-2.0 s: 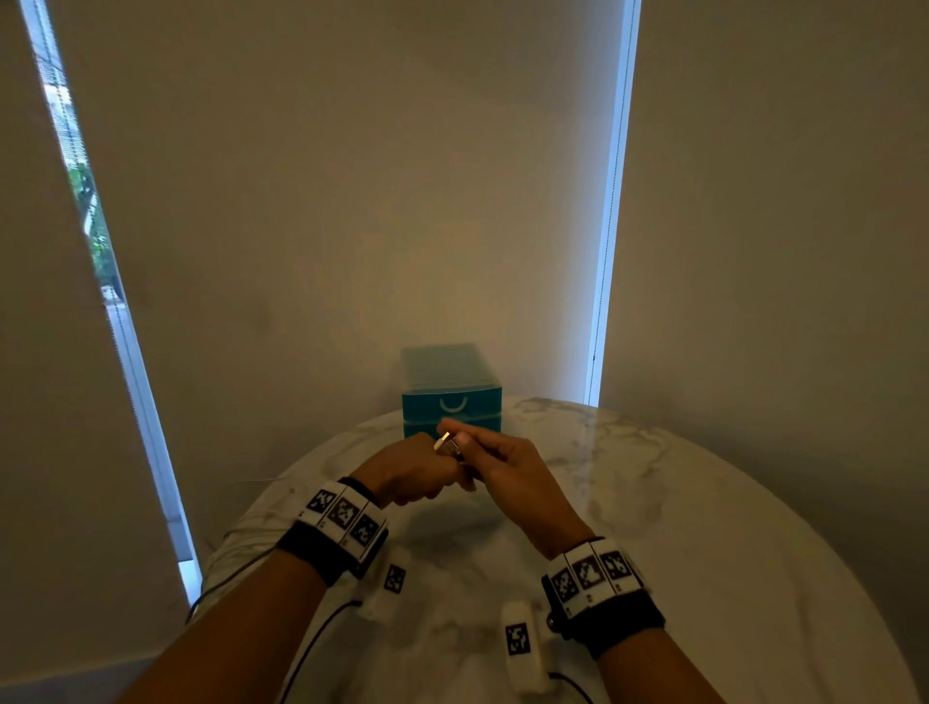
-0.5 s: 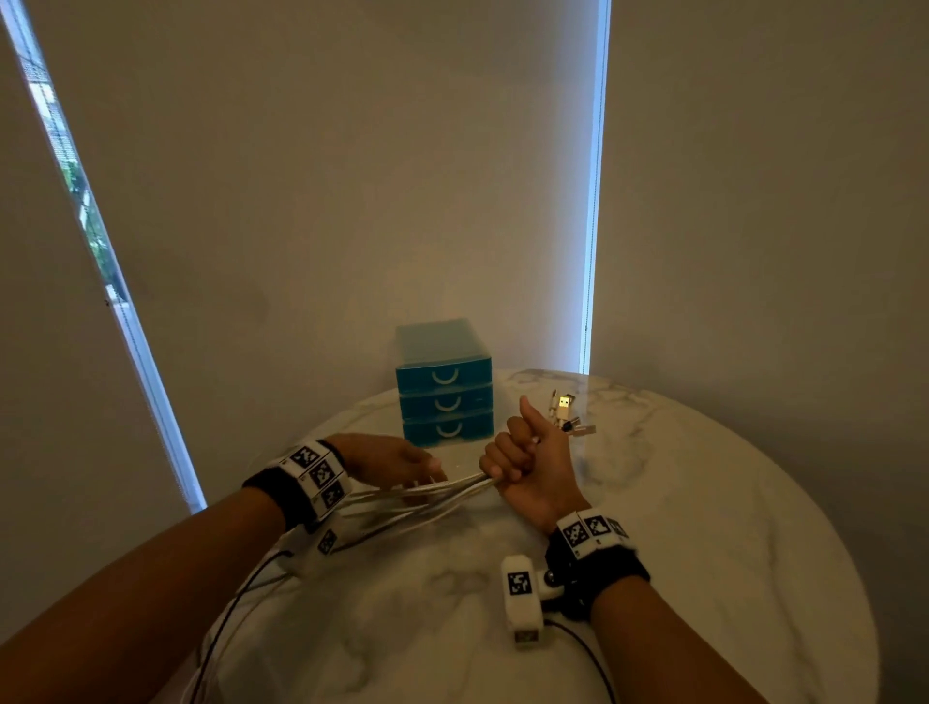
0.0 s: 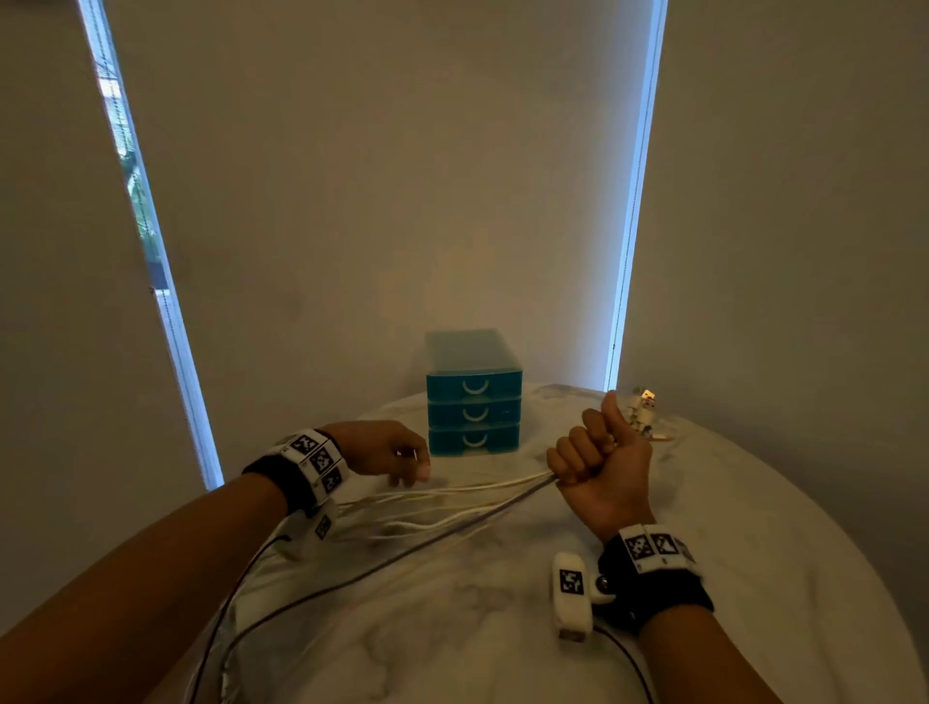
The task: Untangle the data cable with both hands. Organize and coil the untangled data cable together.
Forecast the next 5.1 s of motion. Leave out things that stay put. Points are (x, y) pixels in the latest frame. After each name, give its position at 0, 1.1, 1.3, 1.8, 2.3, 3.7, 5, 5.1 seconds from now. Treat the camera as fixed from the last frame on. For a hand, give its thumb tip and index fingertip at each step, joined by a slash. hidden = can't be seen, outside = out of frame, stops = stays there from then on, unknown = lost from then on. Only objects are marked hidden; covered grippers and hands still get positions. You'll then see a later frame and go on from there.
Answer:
bundle of white and black data cables: (450, 507) (531, 479) (495, 472) (413, 408) (436, 458) (503, 492) (504, 507) (503, 502)
left hand: (425, 476)/(423, 482) (551, 512)/(532, 516) (466, 514)/(448, 516) (335, 389)/(326, 394) (296, 452)/(284, 447) (605, 389)/(614, 382) (627, 435)/(610, 452) (621, 437)/(606, 441)
right hand: (603, 396)/(608, 451) (624, 397)/(630, 445) (624, 394)/(633, 437) (577, 383)/(592, 435) (608, 389)/(613, 442) (524, 435)/(531, 437) (522, 476)/(539, 470) (538, 462)/(551, 461)

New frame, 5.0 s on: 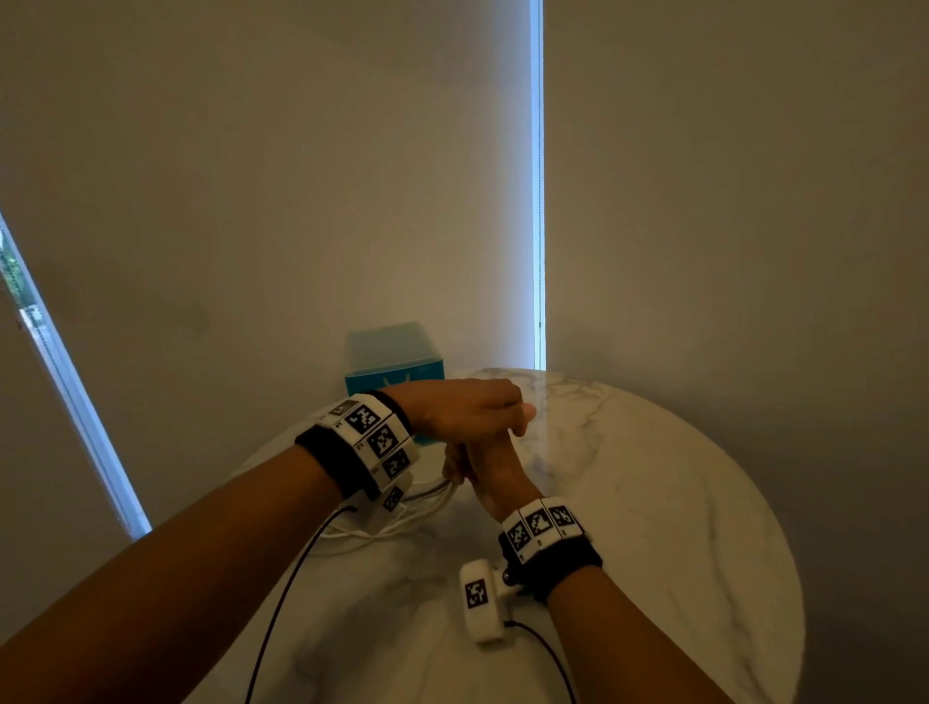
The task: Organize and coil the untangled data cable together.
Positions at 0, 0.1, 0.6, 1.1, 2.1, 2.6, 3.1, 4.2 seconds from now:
bundle of white and black data cables: (430, 496) (428, 492) (428, 477) (473, 454) (429, 423) (462, 496) (424, 466) (441, 471)
left hand: (531, 408)/(520, 427) (527, 411)/(516, 417) (491, 344)/(504, 385) (477, 427)/(446, 482) (423, 395)/(401, 456) (421, 472)/(401, 492) (410, 474)/(410, 483) (410, 457)/(392, 485)
right hand: (449, 463)/(466, 454) (463, 447)/(476, 444) (483, 389)/(483, 419) (513, 393)/(531, 429) (448, 388)/(473, 415) (549, 469)/(555, 455) (410, 419)/(416, 470) (443, 423)/(458, 437)

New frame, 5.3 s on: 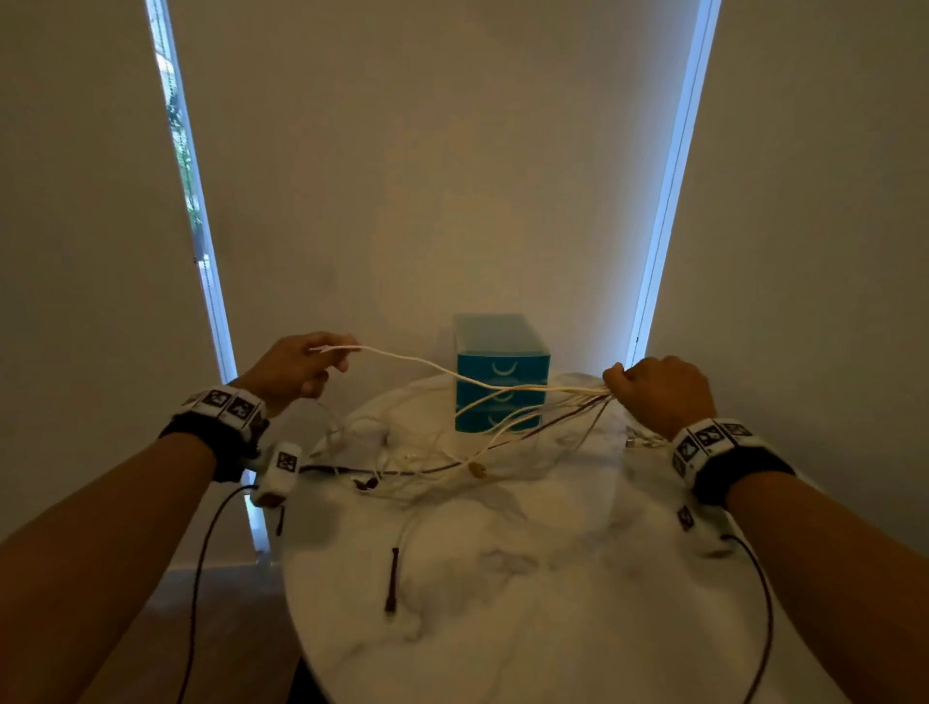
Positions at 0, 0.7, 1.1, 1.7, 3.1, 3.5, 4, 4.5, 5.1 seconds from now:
bundle of white and black data cables: (501, 421) (491, 438) (522, 419) (516, 385) (501, 449) (506, 404) (534, 439) (588, 375) (574, 377)
left hand: (345, 349)/(359, 352) (302, 443)/(325, 407) (566, 390)/(550, 336) (451, 372)/(414, 406) (523, 368)/(535, 436) (453, 353)/(437, 383) (520, 346)/(515, 391) (575, 338)/(553, 371) (540, 345)/(532, 382)
right hand: (630, 391)/(636, 389) (629, 371)/(650, 404) (595, 356)/(619, 396) (630, 386)/(621, 367) (505, 428)/(513, 438) (571, 433)/(582, 467) (609, 408)/(624, 433) (622, 408)/(615, 441) (608, 397)/(619, 428)

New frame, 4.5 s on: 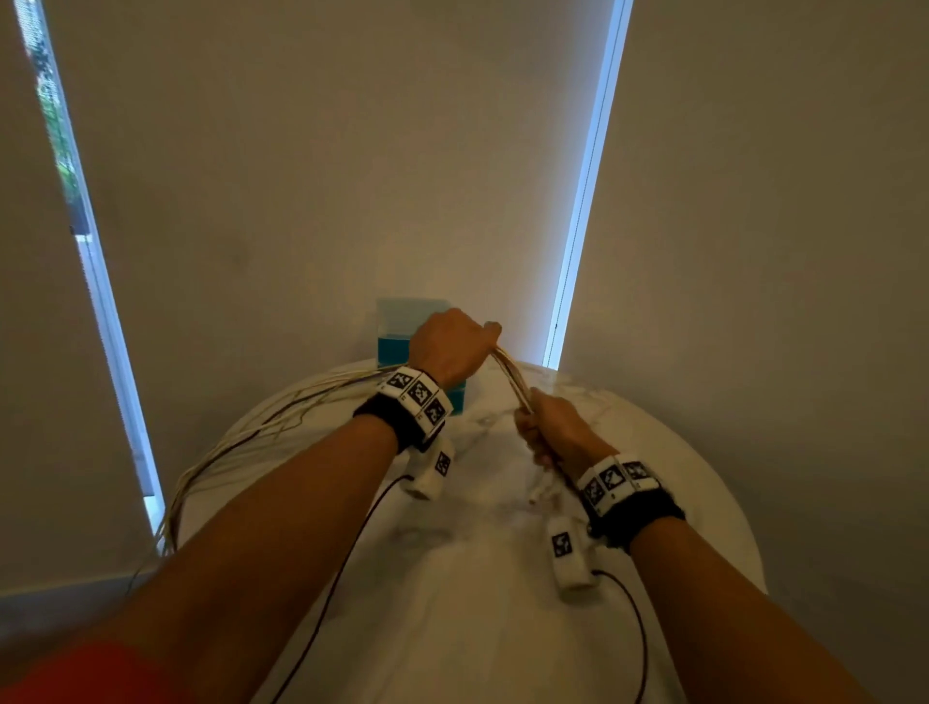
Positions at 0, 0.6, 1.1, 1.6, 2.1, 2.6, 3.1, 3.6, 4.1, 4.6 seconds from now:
bundle of white and black data cables: (501, 359) (488, 361) (509, 380) (532, 388) (514, 395) (547, 403) (544, 414) (542, 420) stops
left hand: (489, 323)/(468, 355) (458, 330)/(449, 366) (489, 369)/(487, 408) (520, 336)/(527, 368) (516, 371)/(519, 361) (549, 385)/(573, 346) (508, 451)/(504, 424) (518, 455)/(507, 448) (529, 438)/(517, 427) (521, 452)/(507, 447)
right hand: (532, 390)/(524, 420) (520, 379)/(527, 408) (555, 368)/(515, 382) (481, 400)/(491, 417) (472, 418)/(490, 435) (513, 409)/(519, 427) (536, 386)/(535, 412) (538, 388)/(538, 414) stops

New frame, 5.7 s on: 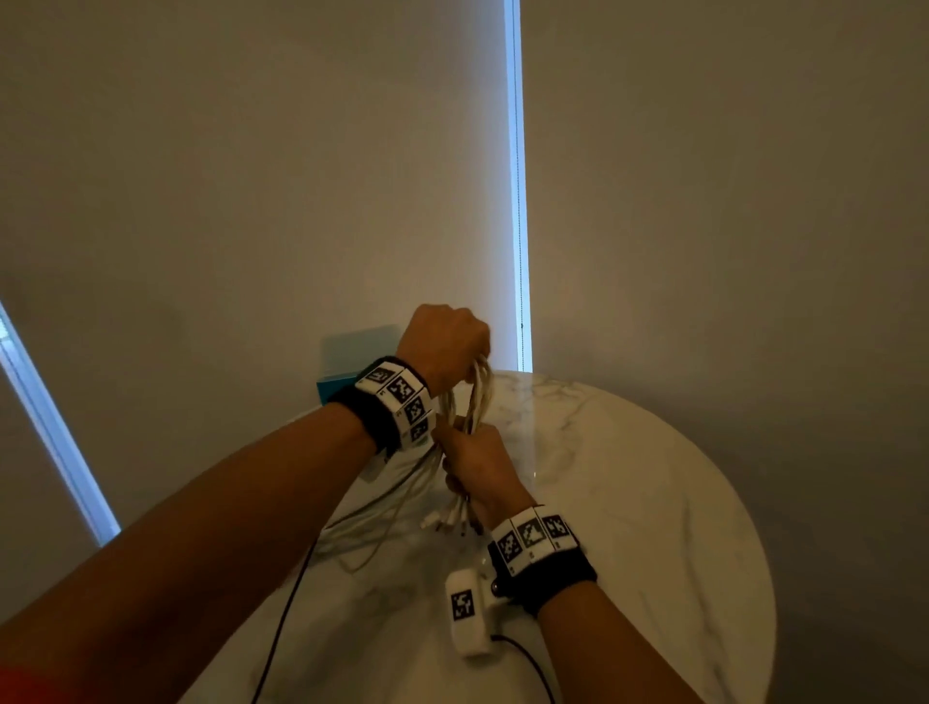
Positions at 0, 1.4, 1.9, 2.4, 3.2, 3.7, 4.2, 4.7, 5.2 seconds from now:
bundle of white and black data cables: (464, 414) (456, 429) (465, 417) (482, 420) (478, 442) (504, 421) (377, 476) (410, 444) (402, 452)
left hand: (467, 357)/(475, 360) (470, 397)/(496, 390) (477, 344)/(495, 342) (493, 393)/(513, 354) (425, 436)/(405, 489) (415, 463)/(383, 510) (383, 455)/(376, 448) (399, 425)/(414, 384) (396, 426)/(405, 423)
right hand: (429, 417)/(436, 443) (443, 434)/(424, 461) (432, 429)/(421, 465) (456, 426)/(454, 449) (481, 394)/(486, 430) (475, 379)/(482, 427) (324, 510)/(364, 525) (398, 488)/(406, 485) (385, 500)/(398, 501)

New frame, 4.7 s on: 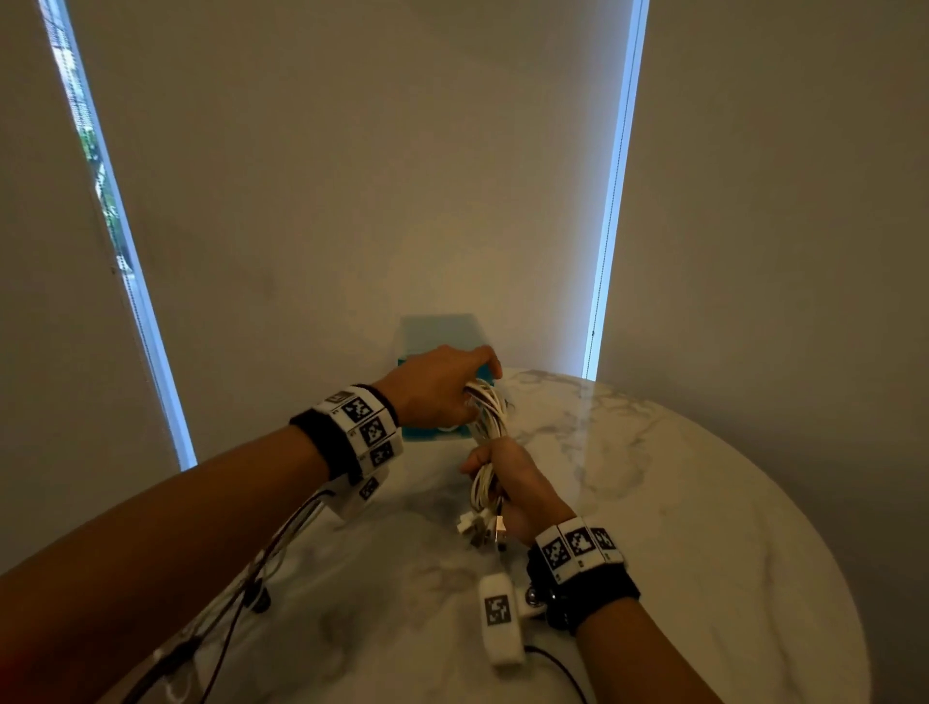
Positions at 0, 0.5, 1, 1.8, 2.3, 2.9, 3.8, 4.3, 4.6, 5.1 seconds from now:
bundle of white and black data cables: (488, 433) (482, 439) (493, 429) (516, 424) (524, 427) (514, 436) (592, 430) (592, 433) (613, 436) (627, 419)
left hand: (479, 413)/(498, 375) (480, 413)/(486, 412) (475, 414)/(489, 397) (571, 386)/(574, 348) (572, 373)/(589, 375) (509, 369)/(500, 369) (555, 458)/(549, 459) (529, 426)/(512, 455) (514, 421)/(533, 408) (549, 418)/(525, 478)
right hand: (471, 473)/(482, 473) (460, 483)/(474, 486) (473, 478)/(487, 477) (477, 410)/(474, 437) (472, 415)/(477, 415) (468, 437)/(458, 442) (611, 377)/(598, 414) (611, 379)/(603, 414) (625, 382)/(632, 418) (644, 360)/(627, 401)

